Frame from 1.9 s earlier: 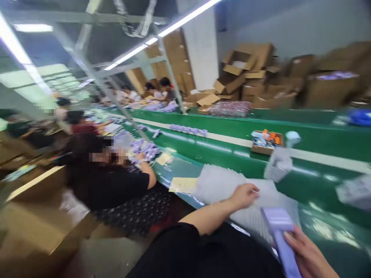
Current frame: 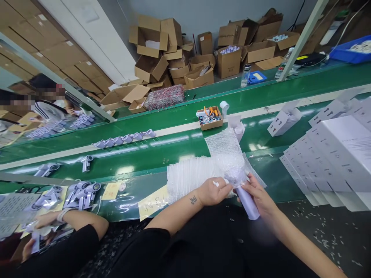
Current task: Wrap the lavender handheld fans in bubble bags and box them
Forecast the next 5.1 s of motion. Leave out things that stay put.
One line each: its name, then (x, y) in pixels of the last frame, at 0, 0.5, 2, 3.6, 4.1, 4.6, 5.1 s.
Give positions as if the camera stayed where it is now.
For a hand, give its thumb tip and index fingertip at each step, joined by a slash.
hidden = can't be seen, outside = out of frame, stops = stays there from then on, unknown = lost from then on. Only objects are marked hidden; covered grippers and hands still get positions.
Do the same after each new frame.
lavender handheld fan: (243, 195) (248, 192) (251, 180) hidden hidden hidden hidden
clear bubble bag: (225, 153) (241, 153) (251, 175) (259, 142) hidden hidden hidden
small white product box: hidden hidden hidden (256, 154) (236, 147) (212, 139) (212, 139)
lavender handheld fan: hidden hidden hidden (146, 183) (146, 183) (142, 186) (153, 177)
left hand: (229, 187)/(231, 186) (239, 178)/(235, 171) (256, 181)/(251, 165) (265, 148)/(259, 146) unknown
right hand: (242, 183)/(242, 173) (247, 179)/(249, 178) (290, 169)/(282, 175) (254, 162)/(258, 155) unknown

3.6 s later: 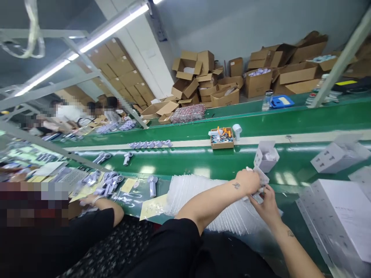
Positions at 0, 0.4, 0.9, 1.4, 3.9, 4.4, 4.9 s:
small white product box: (259, 189) (264, 173) (270, 155) stops
lavender handheld fan: (152, 185) (152, 185) (148, 189) (158, 183) hidden hidden (206, 219)

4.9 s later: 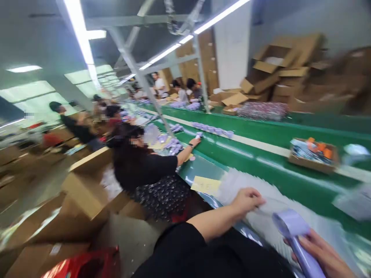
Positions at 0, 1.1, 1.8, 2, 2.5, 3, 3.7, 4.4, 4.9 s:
lavender handheld fan: (297, 239) (304, 253) (320, 266) (346, 254) outside (317, 201) outside hidden hidden
clear bubble bag: (272, 212) (287, 206) (305, 226) (343, 252) outside (314, 195) outside hidden hidden
small white product box: hidden hidden hidden hidden hidden outside outside outside (330, 166)
left hand: (269, 204)/(264, 204) (279, 213)/(280, 215) (314, 240)/(318, 242) (335, 232)/(331, 231) (367, 263)/(364, 249) (310, 180)/(305, 181) outside outside/(368, 252) (321, 175)/(320, 172)
right hand: (299, 242)/(289, 227) (304, 239)/(298, 230) (322, 240)/(326, 250) (370, 260)/outside outside outside outside outside outside

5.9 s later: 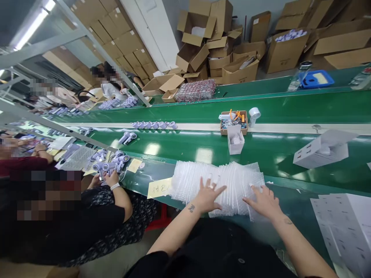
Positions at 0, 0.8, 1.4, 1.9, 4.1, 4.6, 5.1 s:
small white product box: (351, 228) (351, 228) (282, 198) (255, 185) hidden hidden hidden
clear bubble bag: hidden hidden hidden hidden (166, 202) (162, 203) (174, 197)
left hand: (223, 212)/(226, 187) (244, 221)/(250, 199) (233, 221)/(244, 197) (243, 225)/(247, 201) (171, 194)/(170, 186) (163, 204)/(164, 196) (161, 208)/(162, 199)
right hand: (244, 198)/(251, 187) (283, 215)/(281, 208) (274, 217)/(270, 216) (248, 204)/(247, 200) unknown

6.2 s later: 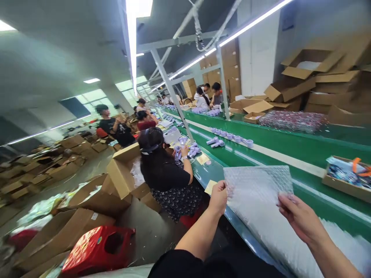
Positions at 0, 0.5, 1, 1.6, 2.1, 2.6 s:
clear bubble bag: (258, 188) (262, 198) (265, 201) (257, 201) (246, 184) (245, 181)
left hand: (236, 188)/(234, 189) (233, 192)/(231, 195) (236, 198)/(236, 202) (231, 194)/(232, 196) (228, 181)/(226, 180) (247, 190)/(249, 189)

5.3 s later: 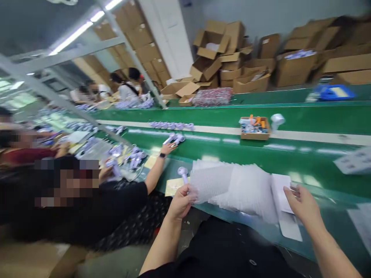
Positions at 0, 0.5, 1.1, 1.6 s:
clear bubble bag: (210, 182) (142, 209) (173, 165) (200, 182)
lavender handheld fan: (184, 175) (173, 173) (166, 179) (199, 194)
left hand: (197, 198)/(195, 196) (142, 219)/(143, 223) (178, 175)/(180, 173) (201, 184)/(205, 184)
right hand: (280, 187)/(285, 186) (174, 184)/(178, 172) (183, 185)/(183, 179) (211, 199)/(214, 180)

